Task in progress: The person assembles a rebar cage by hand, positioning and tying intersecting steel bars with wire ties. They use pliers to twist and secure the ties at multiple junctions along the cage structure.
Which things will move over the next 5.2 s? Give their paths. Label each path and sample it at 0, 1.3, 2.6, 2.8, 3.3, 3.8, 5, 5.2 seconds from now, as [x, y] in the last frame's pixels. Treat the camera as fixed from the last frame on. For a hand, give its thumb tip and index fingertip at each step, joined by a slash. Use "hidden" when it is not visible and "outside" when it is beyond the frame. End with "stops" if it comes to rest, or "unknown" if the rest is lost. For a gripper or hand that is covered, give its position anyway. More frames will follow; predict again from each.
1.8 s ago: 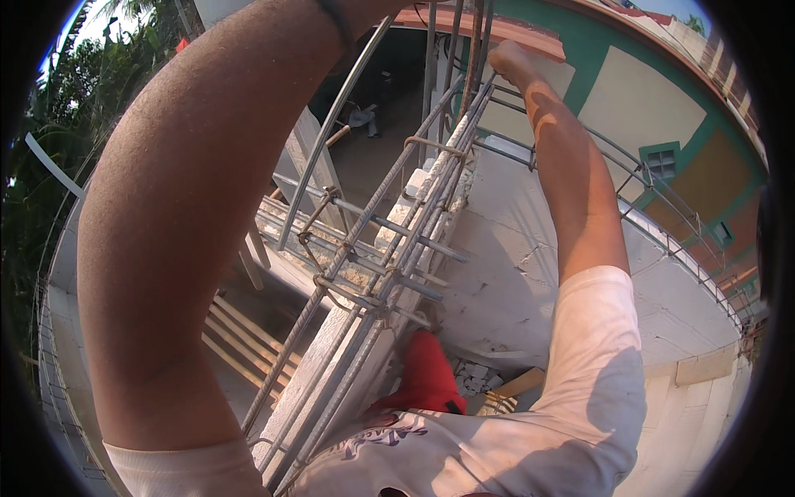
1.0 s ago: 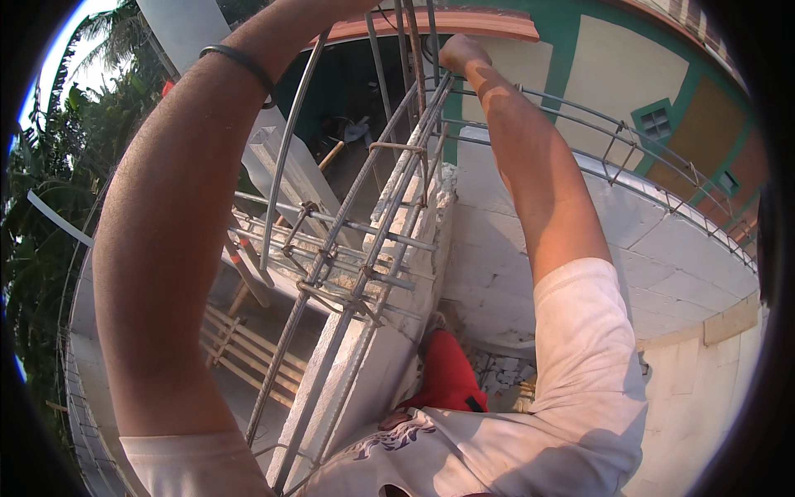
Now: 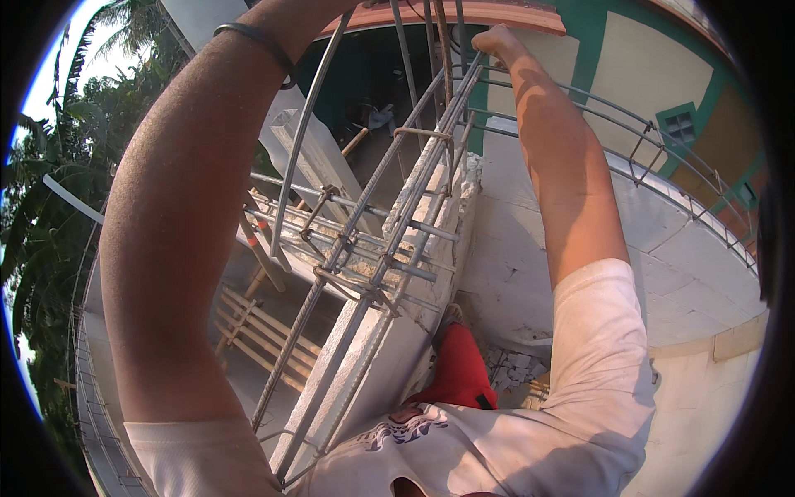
hooked steel rebar piece: [330, 50] [343, 69] [343, 219] [342, 223] [343, 231] [289, 286] [297, 265] [298, 266]
bundle of thin tie wires: hidden hidden [353, 222] [355, 225] [355, 228] [288, 344] [303, 336] [307, 334]
left hand: outside outside [381, 244]/[340, 229] [384, 249]/[346, 234] [374, 252]/[332, 244] [316, 361]/[278, 355] [321, 346]/[301, 357] [321, 343]/[305, 354]

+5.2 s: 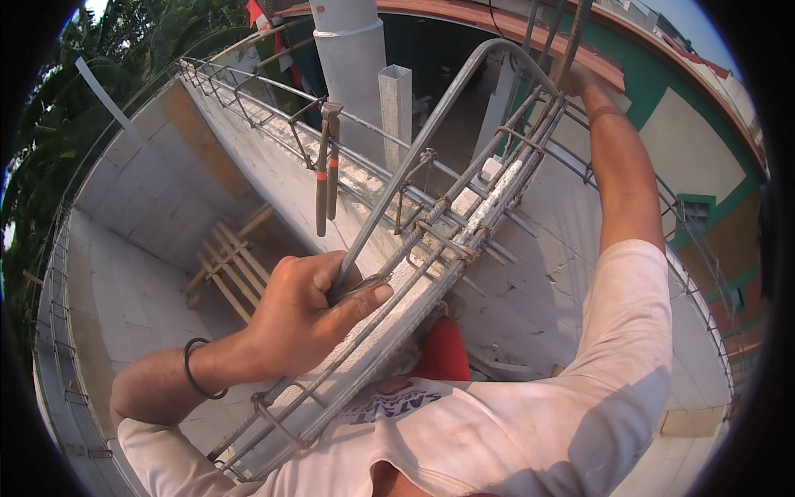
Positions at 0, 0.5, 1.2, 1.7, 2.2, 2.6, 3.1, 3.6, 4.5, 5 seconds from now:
hooked steel rebar piece: [376, 214] [366, 204] [373, 188] [375, 212] [373, 238] [376, 239] [340, 216] [314, 90] hidden hidden
pliers with orange-banded handles: [327, 166] [327, 166] [327, 166] [327, 166] [327, 166] [327, 166] [327, 166] [327, 166] outside outside
bundle of thin tie wires: [364, 285] [352, 289] [349, 287] [363, 276] [347, 306] [350, 304] [328, 282] [319, 105] outside hidden
left hand: [381, 296]/[353, 305] [377, 297]/[356, 303] [378, 291]/[356, 305] [378, 288]/[359, 302] [376, 308]/[352, 329] [378, 305]/[350, 332] [354, 282]/[328, 306] [342, 120]/[325, 122] outside unknown
right hand: [550, 74]/[554, 83] [555, 70]/[550, 78] [539, 53]/[534, 71] [545, 61]/[544, 82] [536, 67]/[540, 81] [533, 69]/[536, 82] [545, 63]/[549, 75] [639, 244]/[626, 227] [557, 280]/[560, 260] [347, 143]/outside

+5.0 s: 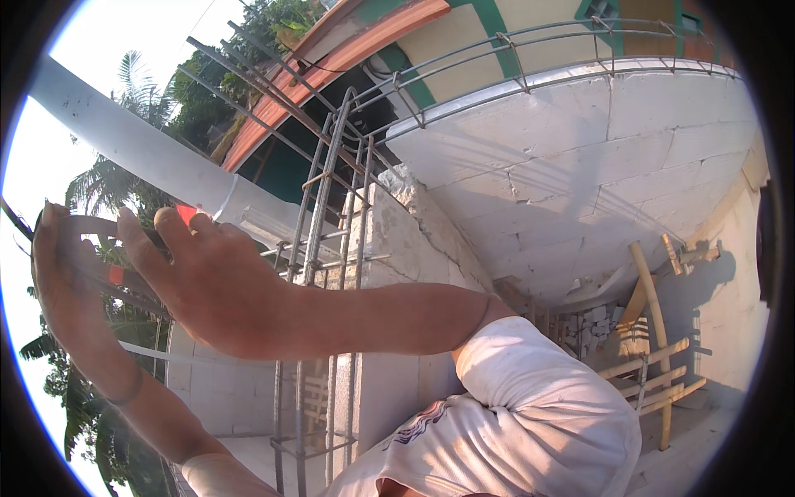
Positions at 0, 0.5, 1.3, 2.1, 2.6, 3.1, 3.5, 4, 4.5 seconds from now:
hooked steel rebar piece: [17, 221] [74, 216] [236, 314] [258, 312] [252, 324] [248, 323] [246, 326] [243, 322] [239, 324]
pliers with orange-banded handles: [122, 255] [391, 20] [370, 72] [359, 41] [330, 78] [369, 43] [372, 74] [358, 70] [375, 75]
left hand: [71, 237]/[56, 206] [114, 253]/[116, 265] [281, 357]/[290, 375] [288, 353]/[289, 384] [288, 362]/[291, 388] [288, 361]/[296, 385] [285, 361]/[290, 385] stops
right hand: [175, 305]/[142, 213] [423, 48]/[420, 23] [403, 53]/[399, 49] [375, 56]/[382, 50] [345, 97]/[349, 88] [398, 44]/[391, 36] [401, 51]/[392, 49] [391, 62]/[390, 59] [403, 57]/[391, 56]

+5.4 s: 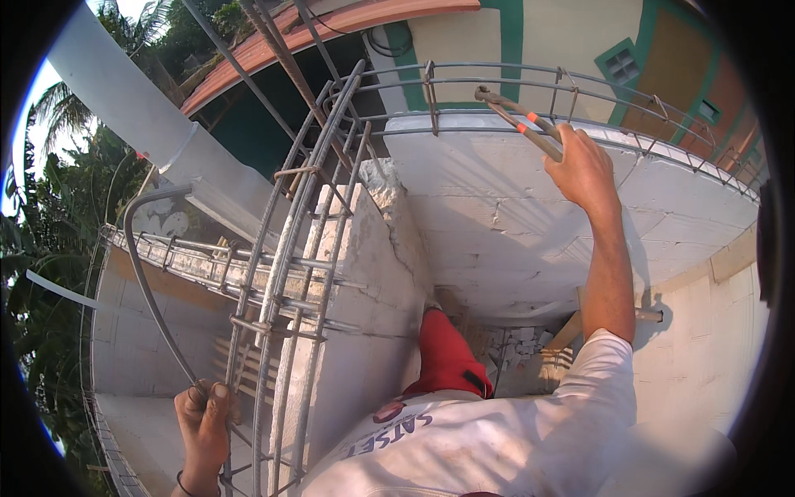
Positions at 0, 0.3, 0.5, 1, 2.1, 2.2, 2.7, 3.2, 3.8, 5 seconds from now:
hooked steel rebar piece: [168, 338] [169, 335] [164, 332] [164, 341] [155, 351] [155, 350] [158, 336] [69, 104] hidden outside
pliers with orange-banded handles: [524, 122] [479, 104] [464, 82] [410, 58] [389, 75] [400, 65] [412, 54] [390, 71] [393, 60] [383, 76]
bundle of thin tie wires: [205, 390] [201, 390] [200, 391] [202, 396] [197, 404] [196, 403] [191, 390] [61, 144] hidden outside
left hand: [222, 385]/[228, 411] [219, 382]/[226, 405] [216, 384]/[222, 405] [216, 387]/[216, 411] [207, 392]/[206, 416] [207, 393]/[206, 415] [205, 384]/[218, 405] [93, 139]/[103, 164] [116, 32]/[130, 8] outside/[175, 1]
right hand: [554, 162]/[562, 138] [516, 124]/[513, 107] [488, 103]/[485, 93] [440, 73]/[440, 65] [409, 64]/[419, 86] [414, 58]/[422, 78] [417, 58]/[424, 77] [411, 51]/[422, 76] [413, 64]/[418, 80] [402, 53]/[416, 77]

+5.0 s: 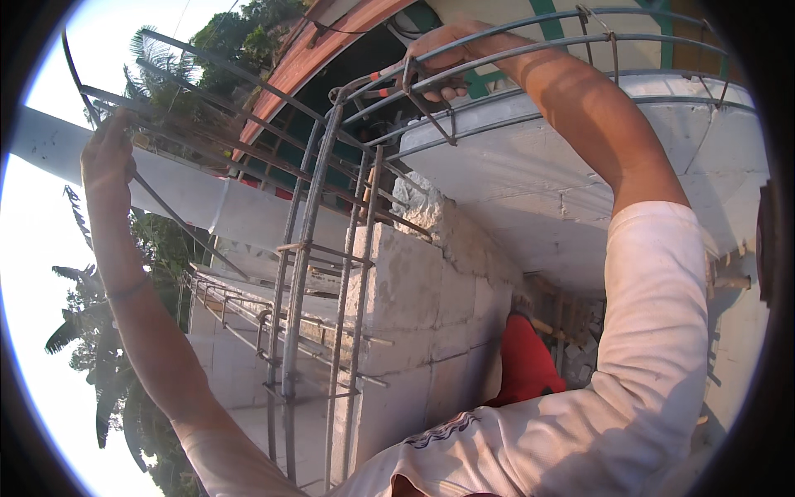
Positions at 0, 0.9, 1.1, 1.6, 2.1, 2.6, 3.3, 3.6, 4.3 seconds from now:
hooked steel rebar piece: [99, 127] [100, 120] [100, 116] [95, 111] [101, 111] [102, 119] [94, 119] [91, 118] [157, 174]
pliers with orange-banded handles: [379, 84] [373, 66] [378, 80] [377, 80] [376, 88] [371, 76] [367, 46] [365, 79] [444, 59]
left hand: [122, 110]/[129, 117] [123, 111]/[129, 112] [124, 111]/[131, 110] [121, 118]/[129, 110] [122, 112]/[130, 108] [124, 124]/[130, 110] [119, 123]/[122, 113] [113, 127]/[118, 115] [131, 105]/[140, 103]
right hand: [387, 52]/[417, 71] [392, 62]/[414, 81] [394, 62]/[416, 79] [394, 62]/[411, 76] [399, 74]/[412, 84] [408, 63]/[410, 57] [399, 69]/[398, 63] [392, 60]/[392, 53] [471, 56]/[472, 47]

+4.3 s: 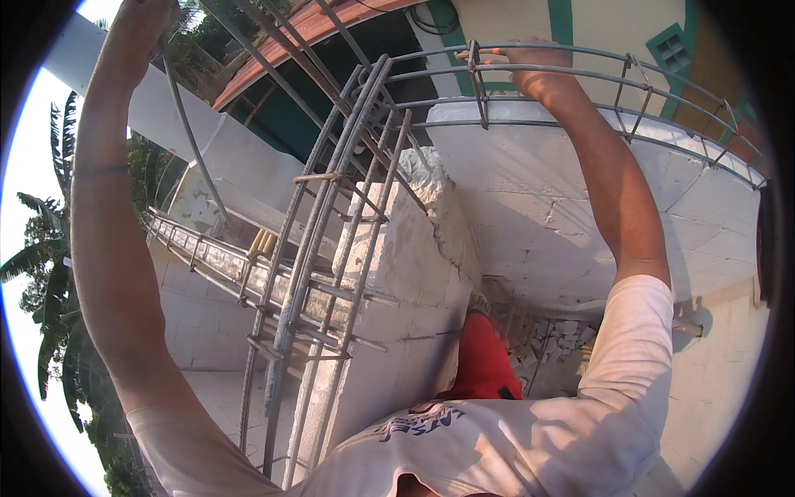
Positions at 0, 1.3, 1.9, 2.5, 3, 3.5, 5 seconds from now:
hooked steel rebar piece: [170, 77] hidden hidden [167, 56] [227, 67] [557, 9] [451, 164]
pliers with orange-banded handles: [492, 56] [583, 310] hidden [699, 73] [684, 134] [729, 214] [729, 214]
right hand: [517, 62]/[519, 54] [559, 319]/[562, 309] [695, 57]/[695, 74] [687, 86]/[695, 93] [671, 152]/[686, 147] [692, 248]/[683, 146] [451, 169]/[439, 183]

